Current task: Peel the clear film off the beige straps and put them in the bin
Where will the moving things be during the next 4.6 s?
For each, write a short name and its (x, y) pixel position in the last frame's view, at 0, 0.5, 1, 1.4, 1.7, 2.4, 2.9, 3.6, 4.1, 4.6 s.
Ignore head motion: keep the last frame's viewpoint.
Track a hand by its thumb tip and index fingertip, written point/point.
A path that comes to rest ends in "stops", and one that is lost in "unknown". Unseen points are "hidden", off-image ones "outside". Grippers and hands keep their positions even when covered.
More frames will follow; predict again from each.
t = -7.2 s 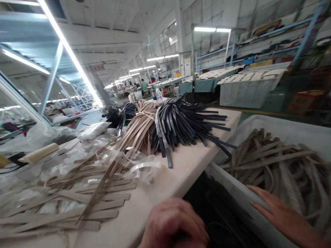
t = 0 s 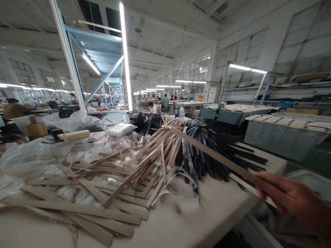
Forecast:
beige strap: (217, 157) (240, 217) outside outside outside outside outside outside outside outside

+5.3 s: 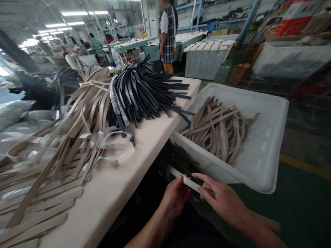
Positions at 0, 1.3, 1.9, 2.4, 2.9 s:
beige strap: (193, 185) (198, 196) (190, 185) (222, 215) (199, 220)
clear film sleeve: (175, 173) (173, 176) (196, 194) (222, 215) (199, 220)
left hand: (180, 175)/(184, 176) (175, 173)/(178, 175) (184, 178)/(190, 182) (175, 165)/(180, 167) (197, 180)/(199, 182)
right hand: (201, 187)/(191, 176) (214, 209)/(200, 204) (189, 186)/(186, 190) unknown

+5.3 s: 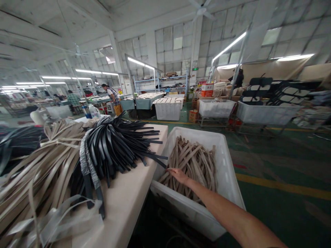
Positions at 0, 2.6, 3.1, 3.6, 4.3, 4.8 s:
beige strap: hidden hidden hidden outside (102, 238) (147, 222)
clear film sleeve: hidden (58, 227) (56, 224) (97, 229) outside (124, 227)

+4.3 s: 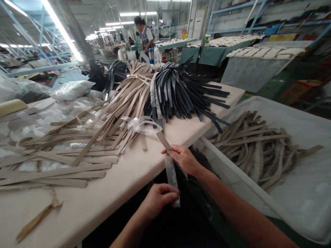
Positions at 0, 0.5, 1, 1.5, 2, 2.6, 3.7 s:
beige strap: (169, 147) (202, 159) (204, 198) (243, 230) (236, 217) (211, 191) (246, 212)
clear film sleeve: (169, 164) (171, 152) (173, 154) (178, 164) (198, 164) (192, 176) (187, 177)
left hand: (180, 194)/(180, 195) (182, 178)/(181, 185) (192, 177)/(192, 182) (224, 200)/(223, 207) (219, 198)/(223, 203) (213, 192)/(215, 196) (196, 179)/(198, 181)
right hand: (167, 152)/(163, 155) (200, 160)/(194, 167) (206, 203)/(209, 218) (252, 240)/(241, 216) unknown

